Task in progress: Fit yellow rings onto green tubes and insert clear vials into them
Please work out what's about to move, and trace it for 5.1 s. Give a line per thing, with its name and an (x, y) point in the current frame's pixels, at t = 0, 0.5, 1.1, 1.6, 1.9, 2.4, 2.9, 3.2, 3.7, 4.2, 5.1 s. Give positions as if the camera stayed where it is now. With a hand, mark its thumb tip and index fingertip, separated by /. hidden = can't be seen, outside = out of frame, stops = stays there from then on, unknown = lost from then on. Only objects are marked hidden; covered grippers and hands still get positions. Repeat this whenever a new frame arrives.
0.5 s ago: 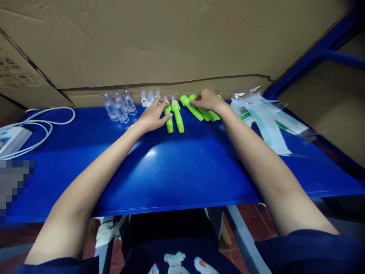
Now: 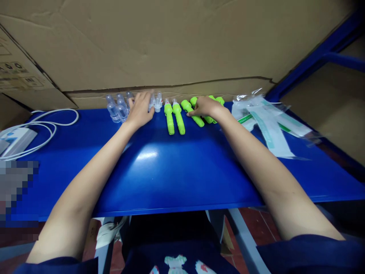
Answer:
green tube with yellow ring: (193, 113) (195, 119) (195, 119) (195, 119) (196, 119) (198, 119) (191, 109) (187, 112) (184, 105) (181, 105) (176, 108)
clear vial with white base and red dot: (157, 106) (158, 106) (157, 109) (156, 114) (156, 115) (154, 113) (164, 98) (164, 103) (161, 105) (159, 104) (160, 78)
left hand: (154, 108)/(156, 91) (158, 112)/(162, 96) (157, 107)/(159, 102) (156, 116)/(158, 112) (154, 119)/(155, 115) (153, 117)/(155, 112) (164, 100)/(168, 97) (167, 105)/(170, 101) (163, 109)/(165, 99) (164, 109)/(164, 103) (170, 82)/(167, 86)
right hand: (187, 116)/(194, 114) (184, 124)/(198, 121) (182, 123)/(199, 121) (182, 124)/(199, 121) (186, 125)/(200, 122) (193, 123)/(202, 120) (187, 119)/(186, 116) (185, 119)/(186, 116) (183, 113)/(181, 105) (180, 113)/(179, 105) (172, 113)/(172, 112)

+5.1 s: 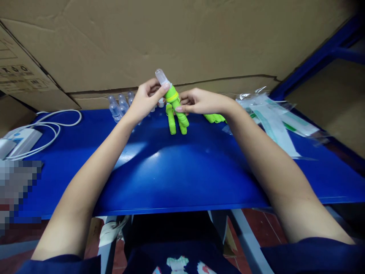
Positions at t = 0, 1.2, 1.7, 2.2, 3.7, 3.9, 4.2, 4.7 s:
green tube with yellow ring: (178, 107) (156, 120) (163, 117) stops
clear vial with white base and red dot: (162, 78) (158, 83) (163, 82) (167, 84) (169, 85) (169, 86) (172, 87) (170, 84)
left hand: (172, 82)/(169, 86) (163, 72)/(166, 93) (157, 71)/(172, 91) (164, 86)/(172, 92) unknown
right hand: (173, 112)/(174, 112) (167, 114)/(176, 118) (166, 96)/(167, 97) (166, 110)/(163, 91) (167, 112)/(167, 92) (167, 113)/(168, 94) (168, 114)/(170, 94) (166, 112)/(169, 92)

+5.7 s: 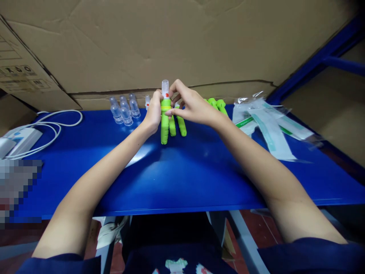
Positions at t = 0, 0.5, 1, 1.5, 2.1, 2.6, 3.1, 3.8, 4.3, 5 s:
green tube with yellow ring: (165, 121) (167, 114) (169, 112) (174, 112) (175, 114) (193, 113) (190, 119) stops
clear vial with white base and red dot: (165, 88) (158, 80) (163, 78) (160, 83) (164, 85) (189, 93) (184, 102) stops
green tube: (198, 104) (198, 104) (198, 104) (198, 104) (198, 104) (198, 104) hidden hidden hidden (202, 113)
left hand: (161, 87)/(168, 97) (160, 85)/(161, 89) (162, 83)/(163, 78) (165, 84)/(165, 84) (166, 92)/(169, 89) (164, 96)/(167, 93) (166, 96)/(170, 95) (166, 98)/(171, 96) (168, 98)/(171, 97) (169, 100)/(173, 98)
right hand: (164, 115)/(166, 99) (162, 110)/(163, 107) (161, 119)/(165, 112) (164, 110)/(166, 94) (166, 109)/(165, 93) (185, 108)/(191, 97) (183, 116)/(186, 107) (183, 114)/(186, 108) (184, 112)/(186, 108) (197, 99)/(195, 102)

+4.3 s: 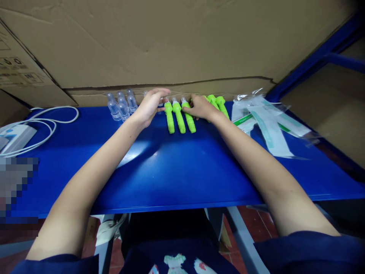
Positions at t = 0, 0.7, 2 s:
left hand: (167, 94)/(170, 93) (168, 96)/(172, 94) (160, 93)/(162, 89)
right hand: (183, 109)/(185, 105) (196, 95)/(194, 99) (193, 112)/(197, 101)

